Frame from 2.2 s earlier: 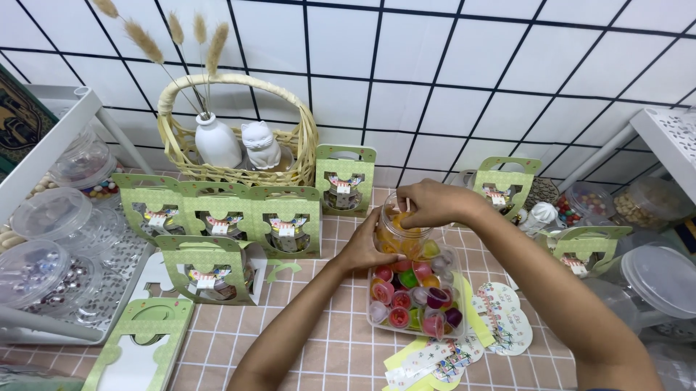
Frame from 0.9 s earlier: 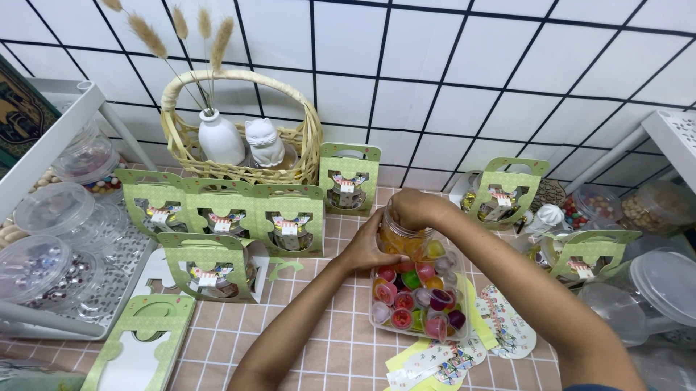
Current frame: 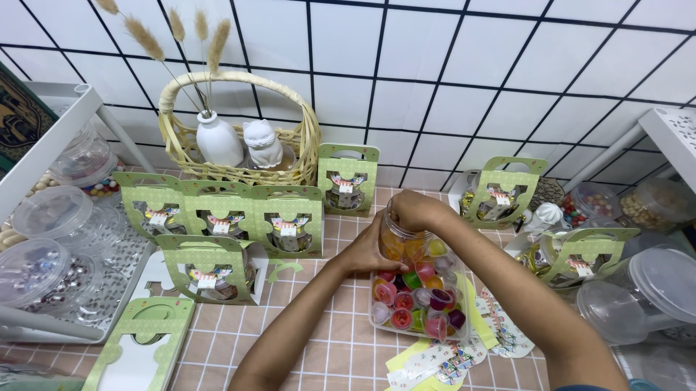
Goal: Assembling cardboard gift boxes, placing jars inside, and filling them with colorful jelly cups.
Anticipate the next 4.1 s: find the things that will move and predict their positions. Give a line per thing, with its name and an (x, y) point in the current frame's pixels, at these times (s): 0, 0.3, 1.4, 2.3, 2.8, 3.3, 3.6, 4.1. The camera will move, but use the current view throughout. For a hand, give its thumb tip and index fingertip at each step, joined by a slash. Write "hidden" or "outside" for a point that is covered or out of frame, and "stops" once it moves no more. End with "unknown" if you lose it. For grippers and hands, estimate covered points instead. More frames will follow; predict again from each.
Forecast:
clear plastic jar: (402, 236) (404, 229) (402, 232) (399, 226) (400, 228) (400, 229) (399, 225) (394, 217)
left hand: (405, 272)/(395, 209) (405, 269)/(393, 203) (402, 264)/(393, 203) (404, 260)/(390, 200) (406, 261)/(390, 199) (403, 262)/(389, 201) (403, 262)/(388, 201) (397, 256)/(378, 203)
right hand: (400, 239)/(404, 228) (412, 225)/(409, 223) (400, 222)/(403, 224) (402, 215)/(400, 211) (405, 210)/(399, 208) (402, 218)/(399, 228) (404, 218)/(403, 220) (418, 277)/(431, 269)

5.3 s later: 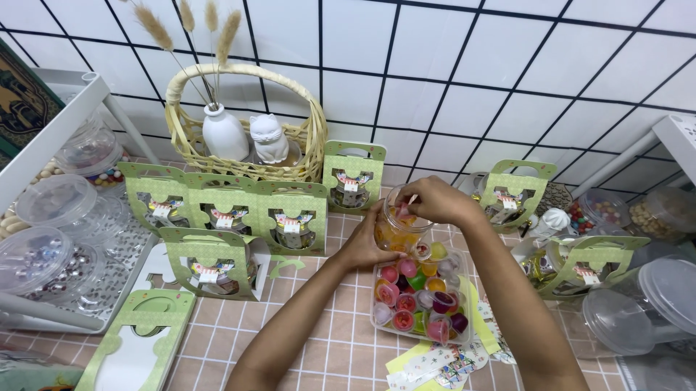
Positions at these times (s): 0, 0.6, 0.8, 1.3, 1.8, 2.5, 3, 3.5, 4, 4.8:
pink jelly cup: (408, 267) (408, 267) (408, 267) (408, 267) (408, 267) (408, 267) (408, 267) (408, 267) (408, 267) (427, 254)
right hand: (406, 212)/(397, 206) (400, 221)/(400, 225) (396, 219)/(400, 222) (385, 230)/(393, 223) (406, 221)/(412, 223) (410, 217)/(407, 220) (400, 216)/(395, 218) (398, 215)/(396, 217) (417, 256)/(418, 254) (439, 262)/(427, 248)

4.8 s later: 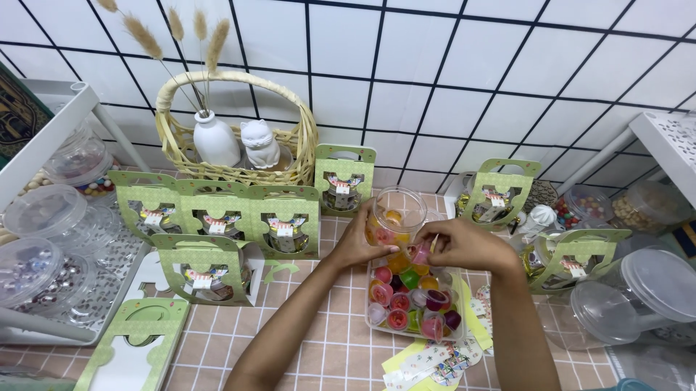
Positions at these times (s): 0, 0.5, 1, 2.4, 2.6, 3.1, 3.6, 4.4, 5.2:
clear plastic jar: (395, 219) (393, 223) (389, 228) (388, 221) (387, 218) (376, 204) (379, 210) (393, 224) (394, 227)
pink jelly cup: (420, 253) (394, 213) hidden hidden (392, 226) (385, 209) (390, 217) hidden hidden
pink jelly cup: (383, 274) (383, 274) (383, 274) (383, 274) (383, 274) (383, 272) (414, 257) hidden hidden
left hand: (396, 254)/(379, 199) (395, 255)/(386, 185) (381, 258)/(389, 188) (386, 246)/(379, 184) (390, 241)/(375, 185) (384, 226)/(362, 175) (384, 230)/(365, 180) (392, 241)/(384, 191) (387, 249)/(385, 197)
right hand: (431, 259)/(419, 246) (397, 221)/(390, 210) (388, 227)/(381, 222) (406, 228)/(397, 225) (409, 252)/(407, 251) (384, 273)/(385, 261) (423, 254)/(412, 248) (385, 227)/(377, 228) (385, 233)/(380, 232)

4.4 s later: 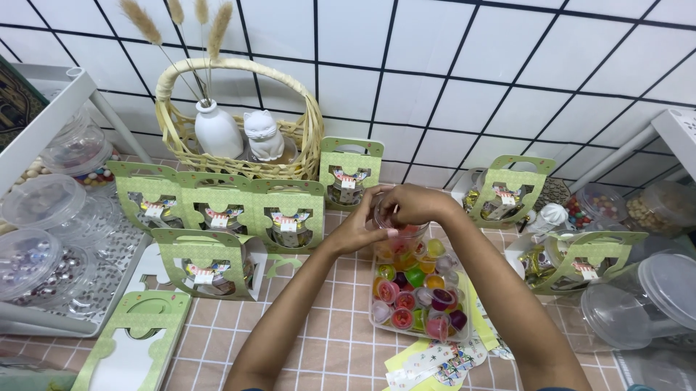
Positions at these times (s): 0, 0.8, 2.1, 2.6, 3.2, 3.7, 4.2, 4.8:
pink jelly cup: (387, 291) (387, 291) (387, 291) (387, 291) (387, 291) (389, 289) (394, 228) (404, 217)
left hand: (397, 240)/(390, 188) (392, 248)/(391, 194) (393, 253)/(395, 197) (392, 255)/(395, 198) (394, 247)/(390, 189) stops
right hand: (390, 224)/(381, 225) (390, 231)/(385, 229) (397, 234)/(387, 234) (398, 235)/(391, 233) (410, 253)/(416, 262) (405, 287)/(405, 286) (402, 221)/(407, 224) (388, 226)/(390, 232)

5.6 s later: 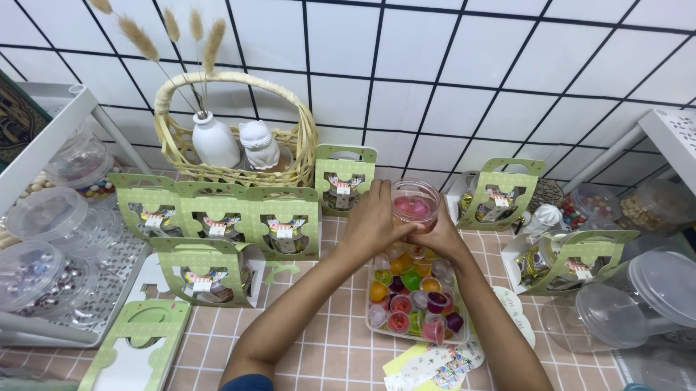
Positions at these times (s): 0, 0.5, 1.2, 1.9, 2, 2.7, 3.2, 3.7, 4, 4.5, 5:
clear plastic jar: (413, 211) (417, 212) (416, 219) (412, 220) (413, 221) (411, 223) stops
red jelly cup: (400, 304) (403, 299) (419, 216) (422, 218) (420, 217) hidden hidden hidden hidden hidden hidden
left hand: (417, 231)/(394, 192) (402, 286)/(403, 286) (408, 212)/(413, 214) (409, 228)/(416, 226) (401, 236)/(407, 228) (408, 211)/(414, 213) (402, 219)/(408, 214) (405, 216)/(408, 213) (404, 207)/(407, 207) (408, 208)/(414, 206) (414, 222)/(417, 223)
right hand: (402, 241)/(424, 190) (407, 241)/(429, 195) (411, 252)/(417, 195) (411, 252)/(411, 197) (412, 253)/(411, 196) (400, 253)/(416, 198) stops

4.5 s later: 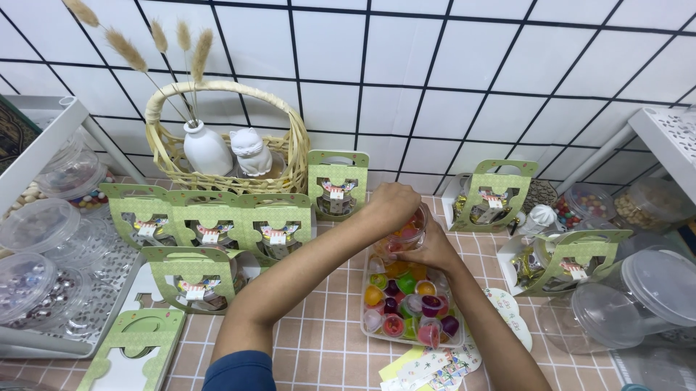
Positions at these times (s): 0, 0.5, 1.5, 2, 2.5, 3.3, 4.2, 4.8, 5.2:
clear plastic jar: (401, 230) (404, 232) (402, 230) (402, 231) (402, 232) (400, 232) (437, 199) (427, 208) (425, 212)
red jelly cup: (393, 325) (393, 325) (403, 227) (403, 228) hidden hidden hidden hidden hidden
jelly cup with printed lid: hidden hidden hidden hidden hidden hidden (428, 237) (425, 201) (426, 210)
left hand: (401, 213)/(407, 210) (406, 226)/(409, 227) (404, 213)/(411, 211) (400, 213)/(408, 214) (404, 220)/(411, 220) (404, 217)/(410, 215) (406, 257)/(410, 252) (419, 199)/(425, 194) (419, 205)/(429, 204)
right hand: (394, 256)/(407, 203) (393, 258)/(406, 201) (393, 258)/(405, 204) (394, 257)/(407, 203) (396, 257)/(409, 204) (398, 260)/(409, 203) (415, 224)/(450, 191) (405, 236)/(438, 193) (401, 238)/(433, 194)

